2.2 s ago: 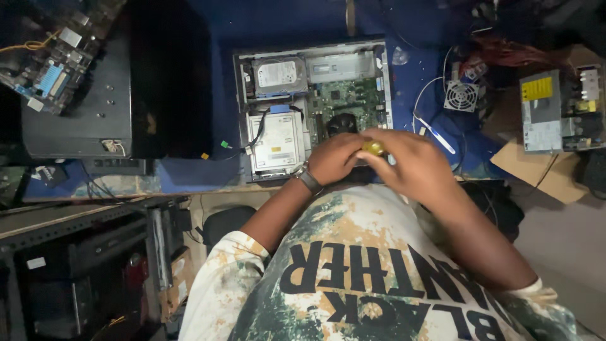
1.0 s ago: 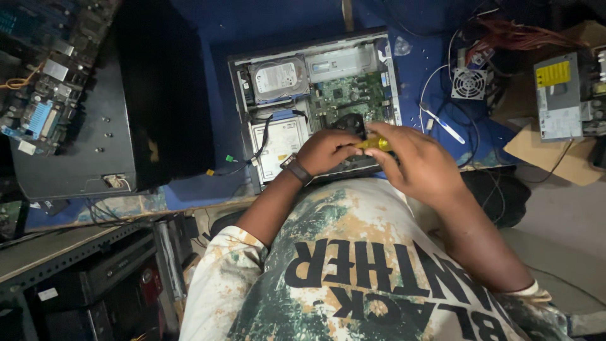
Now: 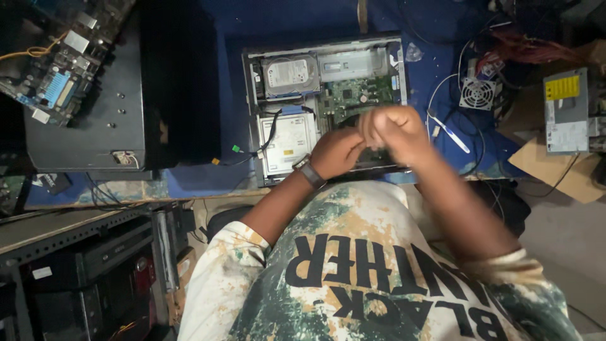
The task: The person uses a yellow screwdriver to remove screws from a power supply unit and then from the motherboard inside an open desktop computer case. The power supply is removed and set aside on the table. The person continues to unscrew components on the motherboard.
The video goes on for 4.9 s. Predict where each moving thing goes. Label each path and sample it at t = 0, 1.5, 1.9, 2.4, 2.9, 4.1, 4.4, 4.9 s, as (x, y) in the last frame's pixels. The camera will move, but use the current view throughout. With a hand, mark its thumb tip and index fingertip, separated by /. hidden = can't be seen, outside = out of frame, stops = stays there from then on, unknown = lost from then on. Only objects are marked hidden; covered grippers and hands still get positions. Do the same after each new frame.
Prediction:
yellow-handled screwdriver: (369, 140) hidden hidden (364, 124) (349, 98) (339, 104) (335, 105) (344, 68)
left hand: (367, 145)/(369, 142) (363, 158)/(367, 150) (363, 154)/(366, 146) (360, 137)/(365, 128) (354, 105)/(352, 87) (331, 95)/(319, 73) (336, 91)/(322, 65) (341, 89)/(337, 65)
right hand: (378, 114)/(381, 142) (373, 137)/(385, 164) (374, 138)/(375, 157) (375, 127)/(370, 126) (366, 60)/(378, 85) (353, 287)/(338, 301) (343, 224)/(331, 235) (349, 26)/(338, 34)

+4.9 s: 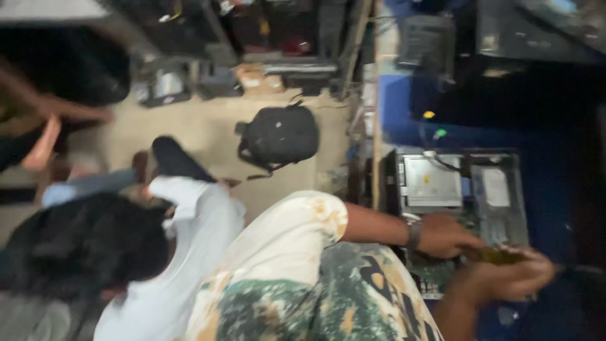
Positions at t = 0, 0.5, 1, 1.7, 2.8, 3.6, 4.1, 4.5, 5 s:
yellow-handled screwdriver: (490, 255) (477, 271) (459, 268) (459, 254) (473, 258) (473, 265) (466, 266) (464, 273) (454, 283)
left hand: (468, 251)/(495, 249) (438, 258)/(451, 261) (439, 261)/(447, 259) (425, 250)/(431, 249) (445, 254)/(448, 249) (447, 259)/(448, 255) (443, 264)/(439, 258) (438, 275)/(436, 269) (429, 284)/(426, 278)
right hand: (540, 263)/(523, 254) (533, 289)/(476, 280) (517, 285)/(478, 295) (506, 252)/(460, 254) (477, 273)/(499, 271) (468, 265)/(503, 279) (461, 267)/(491, 276) (463, 270)/(507, 263) (457, 289)/(487, 281)

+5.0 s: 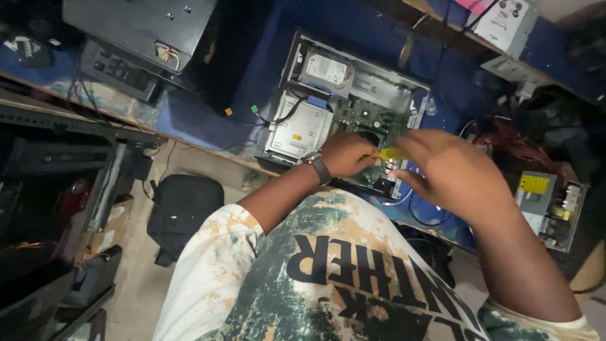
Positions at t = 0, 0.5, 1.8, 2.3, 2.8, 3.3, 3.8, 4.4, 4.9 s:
yellow-handled screwdriver: (388, 153) (382, 157) (398, 140) (400, 120) (400, 118) (400, 118) (404, 124) (412, 134) (419, 150)
left hand: (379, 163)/(373, 160) (376, 167)/(367, 161) (381, 158)/(376, 149) (382, 134)/(380, 126) (386, 132)/(386, 126) (388, 133)/(382, 127) (396, 137)/(389, 127) (402, 147)/(406, 135) (401, 165)/(402, 151)
right hand: (399, 174)/(401, 143) (413, 187)/(397, 157) (402, 142)/(413, 120) (408, 118)/(425, 91) (408, 115)/(423, 86) (407, 110)/(416, 83) (421, 122)/(417, 112) (420, 129)/(422, 117) (431, 151)/(446, 141)

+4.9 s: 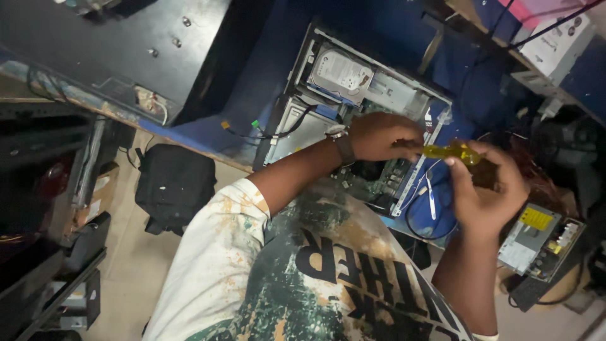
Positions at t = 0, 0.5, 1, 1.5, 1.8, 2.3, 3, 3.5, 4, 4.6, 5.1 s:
yellow-handled screwdriver: (437, 152) (433, 152) (427, 127) (424, 122) (431, 112) (424, 112) (430, 103) (424, 109) (399, 89) (385, 78) (373, 76)
left hand: (415, 162)/(418, 146) (409, 153)/(422, 149) (419, 139)/(419, 132) (409, 127)/(404, 120) (408, 119)/(403, 115) (411, 122)/(414, 116) (416, 114)/(410, 106) (406, 118)/(408, 112) (378, 99)/(381, 90) (367, 95)/(368, 87) (359, 90)/(358, 81)
right hand: (452, 157)/(470, 150) (457, 151)/(461, 149) (474, 112)/(461, 145) (493, 110)/(454, 135) (482, 98)/(451, 104) (470, 90)/(450, 127) (491, 65)/(455, 111) (482, 83)/(443, 117) (397, 90)/(407, 81) (390, 77)/(385, 71) (370, 87)/(388, 70)

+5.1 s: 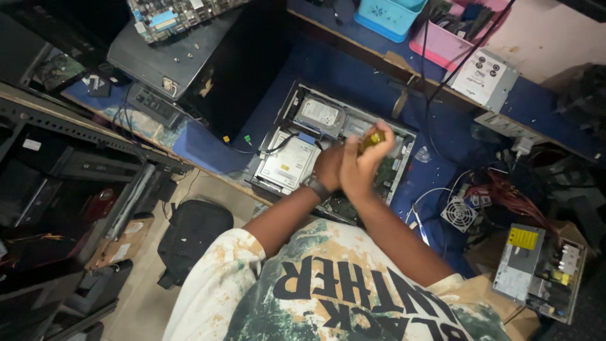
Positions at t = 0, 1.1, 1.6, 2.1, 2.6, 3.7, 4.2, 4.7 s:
yellow-handled screwdriver: (367, 142) (368, 141) (359, 147) (353, 157) (352, 158) (354, 141) (359, 141) (349, 146)
left hand: (361, 158)/(361, 152) (355, 159)/(356, 152) (352, 159)/(355, 150) (352, 165)/(356, 158) (352, 165)/(354, 162) (349, 156)/(349, 153) stops
right hand: (356, 142)/(374, 133) (364, 134)/(366, 133) (381, 117)/(369, 129) (355, 134)/(367, 156) (346, 145)/(359, 161) (342, 135)/(352, 132) (345, 140)/(359, 135) (359, 120)/(344, 145)

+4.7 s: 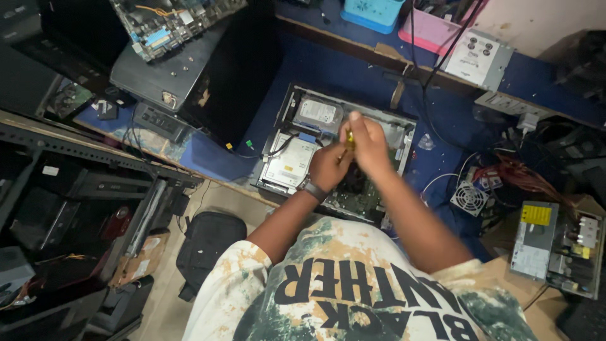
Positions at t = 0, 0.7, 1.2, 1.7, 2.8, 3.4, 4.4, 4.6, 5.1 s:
yellow-handled screwdriver: (349, 141) (352, 143) (352, 150) (349, 162) (382, 166) (378, 166) (389, 177) (379, 178) (419, 186)
left hand: (352, 152)/(351, 148) (353, 158)/(349, 151) (354, 162)/(351, 157) (345, 170)/(346, 164) (376, 177)/(380, 168) (373, 177)/(377, 168) (372, 186)/(377, 179) (374, 185)/(379, 179) (393, 193)/(406, 184)
right hand: (356, 114)/(344, 140) (351, 143)/(359, 135) (358, 159)/(357, 149) (347, 172)/(347, 136) (374, 173)/(383, 158) (372, 172)/(379, 157) (383, 170)/(389, 168) (397, 155)/(390, 179) (411, 172)/(425, 172)

